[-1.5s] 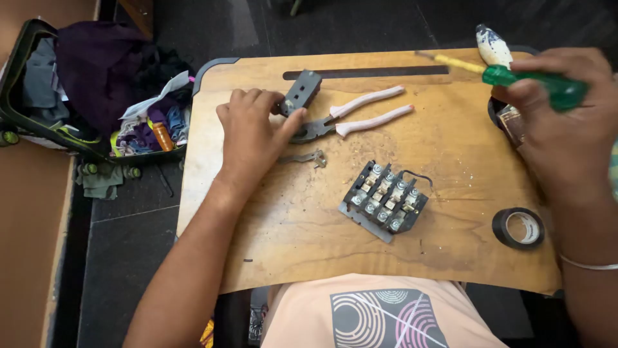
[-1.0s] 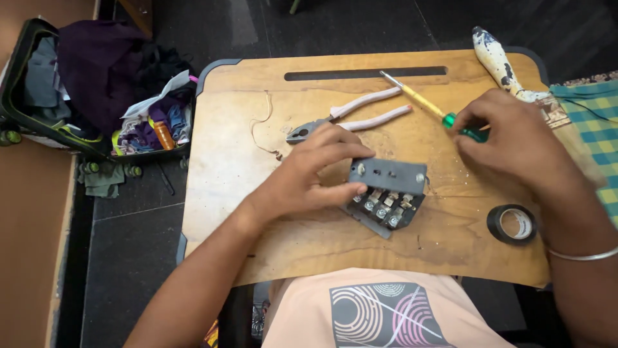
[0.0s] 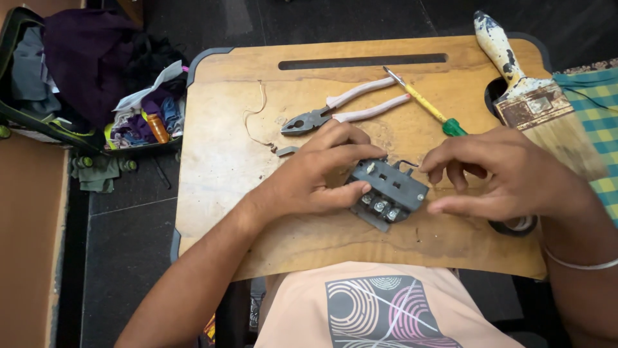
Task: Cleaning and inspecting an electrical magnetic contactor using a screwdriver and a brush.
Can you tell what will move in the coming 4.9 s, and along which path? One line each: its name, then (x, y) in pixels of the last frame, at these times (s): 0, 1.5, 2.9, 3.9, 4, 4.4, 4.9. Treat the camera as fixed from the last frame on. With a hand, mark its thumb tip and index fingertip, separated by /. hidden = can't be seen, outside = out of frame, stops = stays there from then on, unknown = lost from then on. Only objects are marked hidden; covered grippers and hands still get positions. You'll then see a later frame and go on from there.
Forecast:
left hand: (362, 192)/(379, 155) (367, 154)/(380, 149) (370, 160)/(381, 155) stops
right hand: (436, 212)/(427, 173) (426, 210)/(425, 184) (430, 210)/(426, 184) (422, 210)/(403, 185) (423, 210)/(407, 184) (423, 209)/(399, 186) (421, 209)/(396, 169)

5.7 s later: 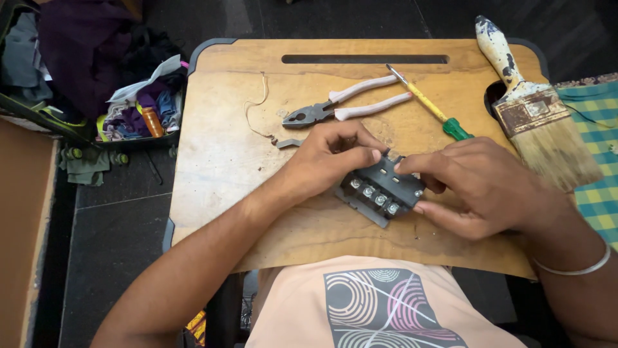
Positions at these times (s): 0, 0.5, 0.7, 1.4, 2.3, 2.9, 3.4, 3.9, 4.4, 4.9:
green-handled screwdriver with yellow shaft: (446, 121) (446, 121) (446, 121) (446, 121) (446, 121) (448, 125) (488, 73) (468, 86) (470, 95) (410, 114)
flat metal lever with bracket: (291, 143) (291, 143) (291, 143) (291, 143) (291, 143) (305, 146) (303, 145) (329, 122) (419, 115) (351, 145)
left hand: (375, 157)/(382, 155) (374, 159)/(380, 156) (374, 158)/(381, 155) (295, 95)/(302, 94) (251, 85)/(246, 82) (301, 161)/(300, 140) (287, 156)/(285, 140) (305, 133)/(307, 125) (354, 140)/(354, 130) (334, 168)/(332, 157)
right hand: (421, 208)/(404, 166) (421, 209)/(407, 168) (421, 208)/(407, 167) (456, 161)/(451, 144) (435, 145)/(432, 145) (443, 142)/(464, 126) (477, 90)/(501, 63) (463, 105)/(476, 81) (429, 124)/(416, 109) (384, 153)/(374, 142)

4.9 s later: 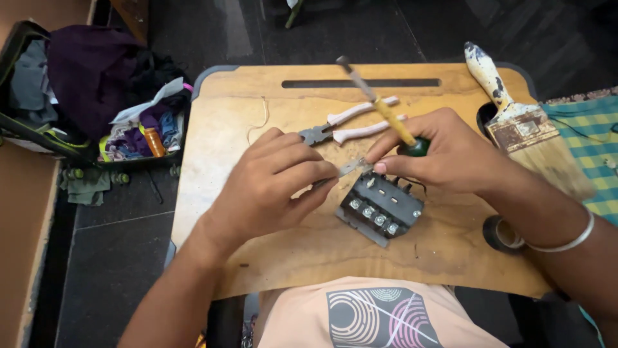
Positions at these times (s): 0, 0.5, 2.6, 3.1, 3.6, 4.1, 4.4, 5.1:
green-handled screwdriver with yellow shaft: (404, 133) (389, 145) hidden hidden (430, 100) (425, 108) (400, 115) (405, 117)
flat metal lever with bracket: (348, 168) (339, 181) (357, 179) (356, 179) (358, 181) (357, 181) (359, 180) (362, 177)
left hand: (333, 185)/(331, 175) (324, 204)/(325, 191) (355, 188)/(359, 173) (355, 190)/(360, 174) (357, 189)/(361, 173) (357, 192)/(360, 175) (379, 181)/(372, 149) (386, 154)/(392, 126)
right hand: (381, 169)/(371, 159) (369, 175)/(358, 166) unknown

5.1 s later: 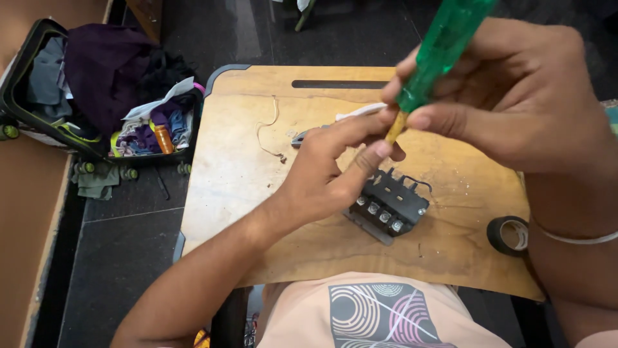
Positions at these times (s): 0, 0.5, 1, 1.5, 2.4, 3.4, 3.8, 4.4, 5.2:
green-handled screwdriver with yellow shaft: (407, 109) (412, 115) (422, 113) (419, 115) (422, 120) (420, 123) (419, 124) (410, 96) (422, 89)
flat metal lever with bracket: (364, 172) (367, 170) (363, 178) (362, 171) (363, 170) (374, 165) (379, 155) (365, 158) (363, 166)
left hand: (388, 148)/(395, 121) (364, 167)/(387, 142) (355, 192)/(362, 171) (355, 162)/(367, 147) (347, 174)/(361, 158) (378, 136)/(398, 133) (382, 142)/(393, 131) (360, 136)/(357, 131) (367, 185)/(375, 169)
right hand: (417, 115)/(412, 71) (396, 127)/(431, 75) (398, 119)/(444, 80) (397, 123)/(443, 83) (397, 130)/(443, 86) (396, 141)/(437, 97) (399, 139)/(433, 96) (430, 94)/(401, 45) (481, 55)/(434, 66)

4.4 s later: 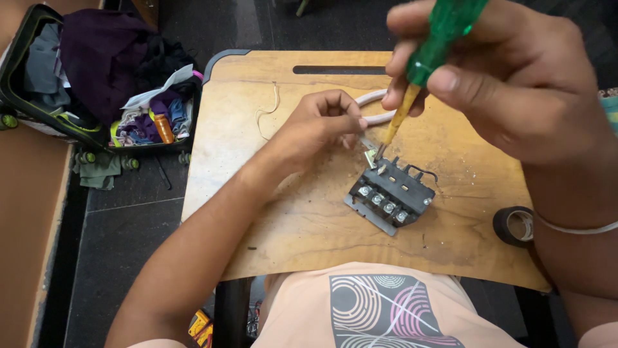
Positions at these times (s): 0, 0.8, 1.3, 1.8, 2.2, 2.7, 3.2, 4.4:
green-handled screwdriver with yellow shaft: (417, 81) (430, 73) (430, 75) (430, 77) (430, 80) (433, 82) (491, 54) (424, 125)
flat metal lever with bracket: (368, 148) (365, 156) (363, 157) (362, 159) (359, 159) (354, 182) (351, 180) (373, 161)
left hand: (362, 125)/(360, 119) (369, 176)/(378, 159) (370, 180)/(378, 158) (367, 180)/(380, 157) (362, 180)/(375, 158) (354, 173)/(362, 166) (356, 169)/(364, 161) (371, 144)/(369, 123)
right hand: (439, 78)/(409, 24) (497, 35)/(444, 48) (493, 34)/(435, 39) (496, 33)/(433, 30) (490, 45)/(439, 37) (487, 53)/(447, 42) (580, 3)/(535, 56) (386, 161)/(365, 135)

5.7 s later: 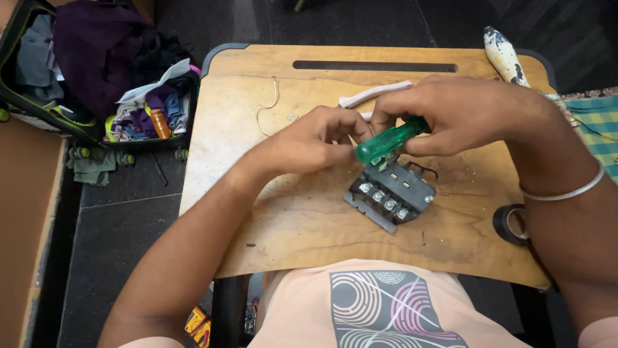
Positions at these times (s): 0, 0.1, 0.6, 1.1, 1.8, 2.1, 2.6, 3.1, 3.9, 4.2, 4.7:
green-handled screwdriver with yellow shaft: (425, 124) (425, 124) (422, 115) (419, 118) (450, 85) (439, 96) (442, 93) (448, 95) (456, 114) (412, 175) (417, 141)
flat metal lever with bracket: (382, 161) (382, 162) (386, 151) (387, 153) (397, 141) (394, 144) (390, 146) (392, 146) (373, 187) stops
left hand: (350, 156)/(372, 148) (356, 160)/(372, 152) (371, 161)/(377, 149) (366, 164)/(372, 152) (370, 163)/(374, 153) (368, 163)/(372, 153) (366, 172)/(366, 162) (367, 172)/(361, 163) (364, 171)/(364, 163) (359, 166)/(362, 159) (355, 171)/(347, 162)
right hand: (407, 150)/(377, 132) (403, 149)/(378, 131) (397, 138)/(374, 117) (395, 144)/(373, 119) (409, 117)/(410, 89) (396, 128)/(396, 102) (394, 124)/(398, 91) (403, 124)/(414, 89) (401, 157)/(409, 114) (371, 226)/(368, 192) (367, 209)/(376, 110)

